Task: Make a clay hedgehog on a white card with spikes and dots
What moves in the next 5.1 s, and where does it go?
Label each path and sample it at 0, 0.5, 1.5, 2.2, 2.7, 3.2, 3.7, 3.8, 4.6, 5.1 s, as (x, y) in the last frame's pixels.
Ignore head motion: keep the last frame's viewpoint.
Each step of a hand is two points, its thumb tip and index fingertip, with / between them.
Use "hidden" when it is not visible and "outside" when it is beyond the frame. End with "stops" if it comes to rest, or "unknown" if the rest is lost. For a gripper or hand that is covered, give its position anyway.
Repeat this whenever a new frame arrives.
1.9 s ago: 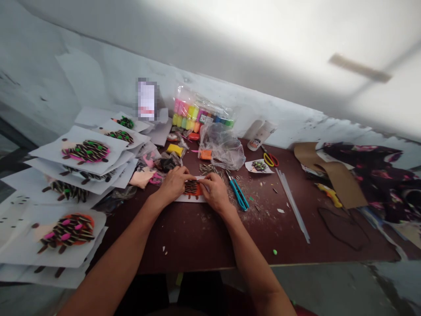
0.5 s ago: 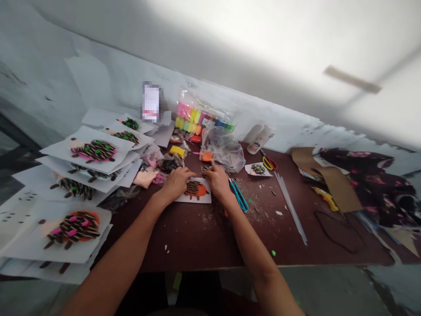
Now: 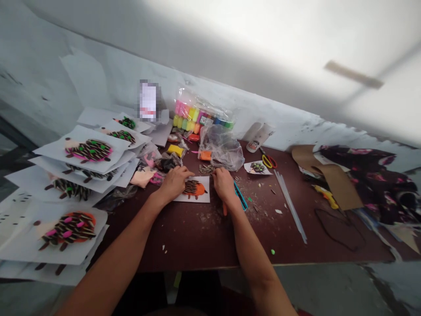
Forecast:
short brown twig: hidden (218, 174) (200, 183) (198, 184) (198, 184) hidden hidden hidden hidden hidden
short brown twig: hidden hidden hidden hidden hidden hidden hidden hidden (214, 179) (201, 182)
right hand: (214, 173)/(212, 174) (220, 175)/(216, 175) (205, 184)/(200, 184) (203, 185)/(197, 184) (203, 185)/(198, 186) (208, 181)/(203, 181) (210, 173)/(207, 173) (210, 174)/(208, 174) (215, 180)/(209, 176) (205, 183)/(199, 182)

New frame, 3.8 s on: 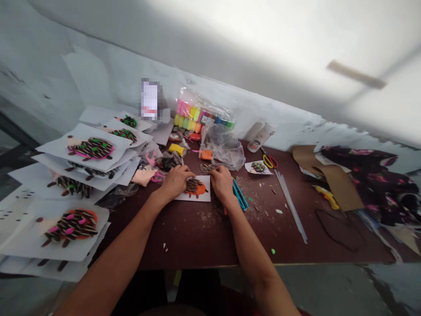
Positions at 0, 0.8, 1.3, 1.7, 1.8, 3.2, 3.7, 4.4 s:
short brown twig: hidden (214, 178) (202, 181) (199, 184) (199, 184) hidden hidden hidden
right hand: (211, 173)/(208, 173) (216, 179)/(210, 175) (205, 182)/(200, 181) (203, 185)/(200, 186) (203, 186)/(199, 186) (211, 177)/(209, 178) (209, 168)/(207, 167) (218, 172)/(215, 172)

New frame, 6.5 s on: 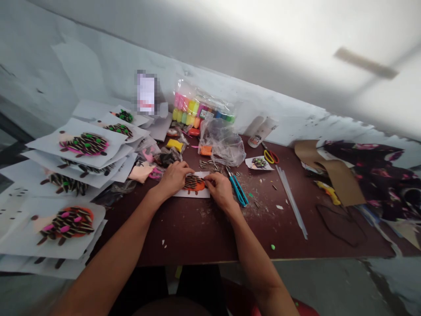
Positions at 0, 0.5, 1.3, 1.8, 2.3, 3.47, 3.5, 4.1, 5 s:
short brown twig: hidden hidden hidden hidden hidden hidden hidden (214, 174) (203, 182)
right hand: (206, 181)/(202, 180) (208, 179)/(203, 180) (206, 180)/(201, 180) (205, 180)/(200, 181) (207, 181)/(202, 180) (207, 166)/(203, 166) (207, 166)/(203, 166) (214, 176)/(210, 176) (208, 183)/(203, 184)

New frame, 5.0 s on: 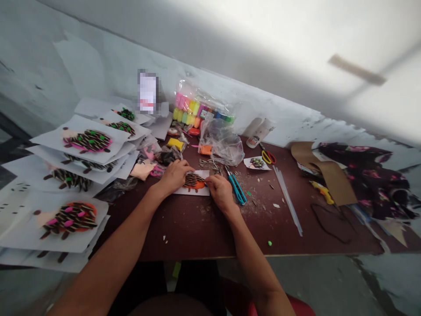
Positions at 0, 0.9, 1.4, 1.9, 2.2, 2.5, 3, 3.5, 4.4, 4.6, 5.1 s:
short brown twig: hidden hidden hidden (218, 171) (214, 178) (213, 179) (200, 182) (200, 181) (199, 181) (199, 180) hidden
right hand: (208, 181)/(203, 182) (216, 178)/(212, 178) (216, 171)/(213, 171) (220, 172)/(215, 172) (216, 182)/(212, 179) (215, 181)/(211, 182) (205, 183)/(202, 184) (203, 181)/(199, 182) (202, 183)/(198, 183) (201, 183)/(198, 183) (217, 176)/(213, 177)

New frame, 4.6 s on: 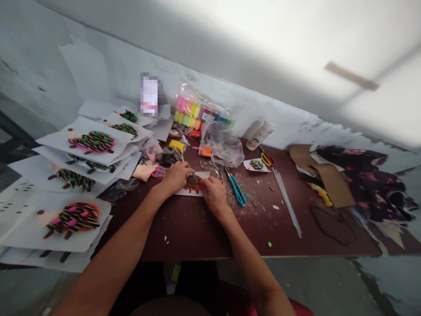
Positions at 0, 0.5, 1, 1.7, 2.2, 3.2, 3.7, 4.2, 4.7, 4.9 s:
short brown twig: hidden hidden hidden (211, 171) (205, 184) (203, 184) hidden hidden hidden hidden
right hand: (202, 184)/(199, 185) (217, 177)/(213, 178) (205, 164)/(203, 164) (213, 172)/(209, 173) (209, 185)/(205, 187) (206, 185)/(203, 186) (219, 180)/(214, 180) (221, 172)/(219, 172) stops

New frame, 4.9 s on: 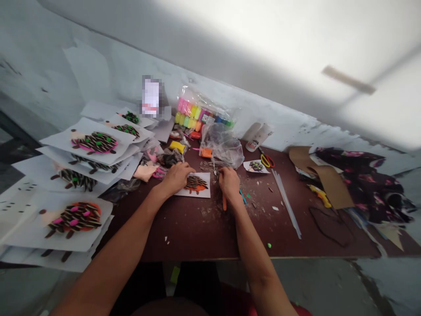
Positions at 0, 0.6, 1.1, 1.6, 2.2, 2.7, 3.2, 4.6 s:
short brown twig: (218, 173) (212, 180) (209, 184) (203, 186) (201, 185) (199, 185) (200, 185) hidden
right hand: (222, 173)/(218, 172) (214, 180)/(213, 180) (211, 183)/(211, 182) (207, 186)/(206, 190) (203, 186)/(200, 187) (201, 186)/(198, 187) (200, 185)/(198, 187) (212, 166)/(209, 164)

